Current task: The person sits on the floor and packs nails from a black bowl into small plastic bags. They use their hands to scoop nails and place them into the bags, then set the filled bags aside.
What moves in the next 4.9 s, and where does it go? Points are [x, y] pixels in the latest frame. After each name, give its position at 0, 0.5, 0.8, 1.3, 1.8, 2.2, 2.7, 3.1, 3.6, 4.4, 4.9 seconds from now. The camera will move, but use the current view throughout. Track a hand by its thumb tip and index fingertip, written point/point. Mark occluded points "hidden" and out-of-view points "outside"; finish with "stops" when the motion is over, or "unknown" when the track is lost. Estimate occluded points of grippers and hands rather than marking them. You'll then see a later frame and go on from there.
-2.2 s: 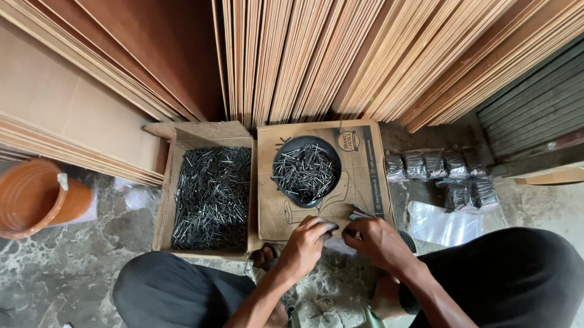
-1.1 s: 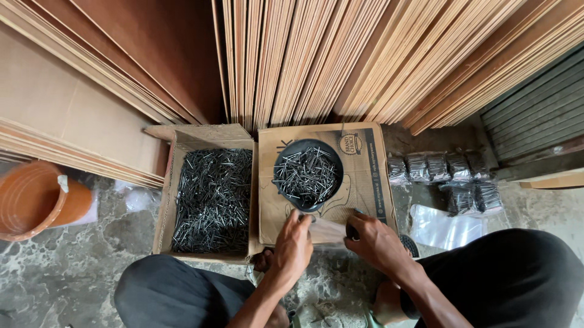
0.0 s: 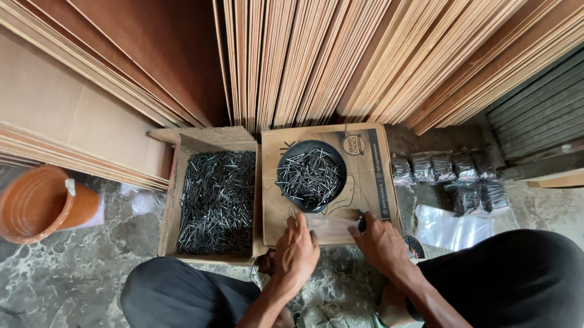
small clear plastic bag: [332, 225] [331, 224] [330, 228] [337, 226] [331, 228] [333, 238] [343, 232] [334, 227] [334, 223] [332, 210] [338, 205]
left hand: [312, 235]/[301, 215] [307, 238]/[301, 211] [314, 237]/[312, 234] [322, 228]/[325, 226] [310, 211]/[326, 215] [319, 222]/[326, 202] [325, 224]/[331, 210] [333, 241]/[327, 214] [326, 237]/[323, 211] [316, 217]/[304, 225] [315, 227]/[320, 236]
right hand: [351, 227]/[361, 224] [355, 225]/[354, 211] [355, 229]/[352, 237] [356, 224]/[346, 221] [351, 218]/[338, 220] [353, 230]/[340, 231] [362, 221]/[353, 219] [340, 245]/[332, 227] [337, 232]/[342, 223] [344, 229]/[357, 234] [375, 223]/[380, 215]

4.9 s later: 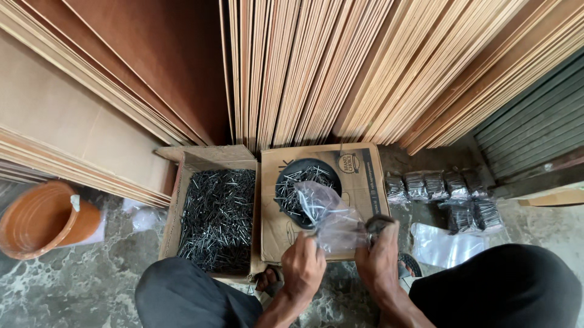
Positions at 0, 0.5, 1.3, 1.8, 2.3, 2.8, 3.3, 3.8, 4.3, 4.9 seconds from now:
left hand: [311, 240]/[315, 248] [302, 241]/[306, 236] [302, 222]/[304, 231] [315, 228]/[314, 232] [311, 226]/[305, 231] [312, 232]/[312, 236] [312, 237]/[314, 236] [312, 231]/[310, 234] [310, 232]/[310, 233] [301, 238]/[305, 232]
right hand: [367, 236]/[371, 229] [357, 240]/[366, 238] [355, 248]/[364, 236] [358, 230]/[371, 225] [353, 235]/[367, 227] [358, 233]/[360, 233] [355, 232]/[359, 220] [353, 230]/[360, 240] [358, 239]/[357, 232] [357, 237]/[358, 238]

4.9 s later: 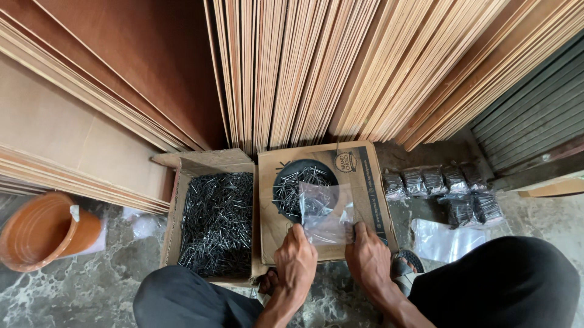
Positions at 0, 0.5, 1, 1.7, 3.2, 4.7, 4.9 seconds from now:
small clear plastic bag: [327, 214] [327, 216] [327, 219] [326, 215] [328, 262] [318, 261] [317, 259]
left hand: [299, 240]/[302, 234] [300, 240]/[304, 237] [306, 241]/[304, 232] [300, 234]/[296, 229] [310, 266]/[312, 252] [277, 270]/[297, 274] [297, 267]/[294, 269]
right hand: [354, 236]/[356, 237] [357, 236]/[358, 239] [345, 228]/[358, 250] [347, 227]/[356, 243] [338, 254]/[336, 246] [338, 285]/[333, 271] [338, 273]/[339, 264]

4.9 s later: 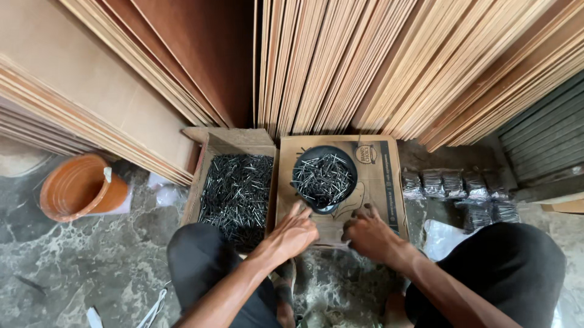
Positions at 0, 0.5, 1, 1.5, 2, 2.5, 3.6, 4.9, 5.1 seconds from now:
small clear plastic bag: [330, 237] [327, 217] [321, 219] [322, 224] [324, 223] [323, 223] [320, 230] [321, 216] [321, 217]
left hand: [310, 242]/[307, 244] [312, 231]/[312, 232] [304, 231]/[309, 233] [305, 231]/[310, 231] [303, 229]/[307, 233] [303, 230]/[307, 232] [308, 228]/[307, 234] [307, 224]/[308, 227] [304, 221]/[308, 220]
right hand: [349, 251]/[351, 243] [334, 203]/[334, 208] [319, 185]/[322, 175] [337, 188]/[332, 186] [329, 184]/[327, 180] [326, 170]/[328, 171] [322, 225]/[324, 223] [333, 224]/[336, 225] [336, 219]/[339, 221]

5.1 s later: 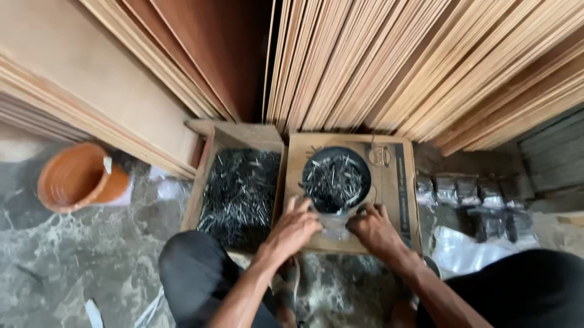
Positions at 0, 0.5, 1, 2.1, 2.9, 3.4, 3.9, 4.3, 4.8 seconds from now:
left hand: [316, 231]/[319, 229] [315, 229]/[318, 235] [312, 235]/[318, 236] [319, 234]/[322, 237] [319, 232]/[323, 235] [320, 234]/[319, 240] [319, 238]/[320, 241] [318, 237]/[319, 241] [314, 238]/[325, 237]
right hand: [350, 230]/[352, 231] [356, 229]/[356, 231] [363, 233]/[356, 234] [338, 193]/[338, 185] [340, 175]/[341, 169] [339, 226]/[338, 222] [335, 230]/[337, 228] [333, 233]/[334, 231] [347, 196]/[345, 179]

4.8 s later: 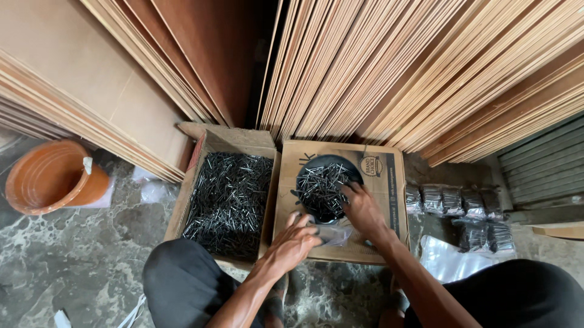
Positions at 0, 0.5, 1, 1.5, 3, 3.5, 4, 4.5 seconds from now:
right hand: [339, 203]/[338, 185] [337, 196]/[337, 190] [342, 182]/[343, 182] [346, 192]/[346, 187] [331, 235]/[332, 234] [330, 237]/[331, 239] [333, 238]/[332, 236] [344, 239]/[343, 238]

